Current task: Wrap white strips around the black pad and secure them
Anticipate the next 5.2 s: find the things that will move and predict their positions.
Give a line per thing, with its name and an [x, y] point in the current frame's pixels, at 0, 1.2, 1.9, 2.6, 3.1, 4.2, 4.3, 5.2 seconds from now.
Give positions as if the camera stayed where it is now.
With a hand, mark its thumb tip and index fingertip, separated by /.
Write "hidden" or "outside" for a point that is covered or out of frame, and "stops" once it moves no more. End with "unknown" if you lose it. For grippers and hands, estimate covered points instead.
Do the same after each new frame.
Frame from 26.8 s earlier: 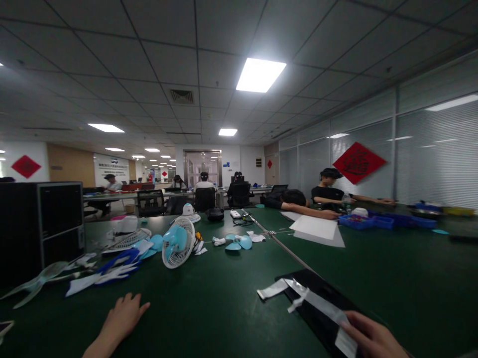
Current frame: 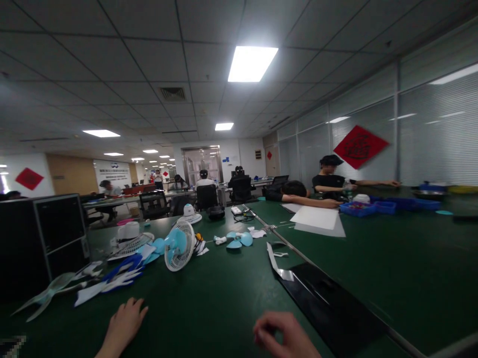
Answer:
black pad: [329, 306] [330, 310] [340, 310] [261, 307] [197, 331] [207, 321] stops
long white strip: [276, 266] [276, 266] [276, 266] [276, 266] [276, 266] [274, 259] [275, 259] [264, 240]
left hand: [144, 307]/[143, 301] [145, 304]/[144, 305] [147, 303]/[145, 304] [147, 298]/[147, 292] [187, 327]/[185, 293] [187, 322]/[185, 293] stops
right hand: [256, 334]/[253, 345] [288, 267]/[287, 265] [332, 276]/[330, 277] [252, 271]/[253, 266] [207, 291]/[207, 281] [283, 265]/[281, 268] [284, 266]/[281, 268] [280, 246]/[277, 246]

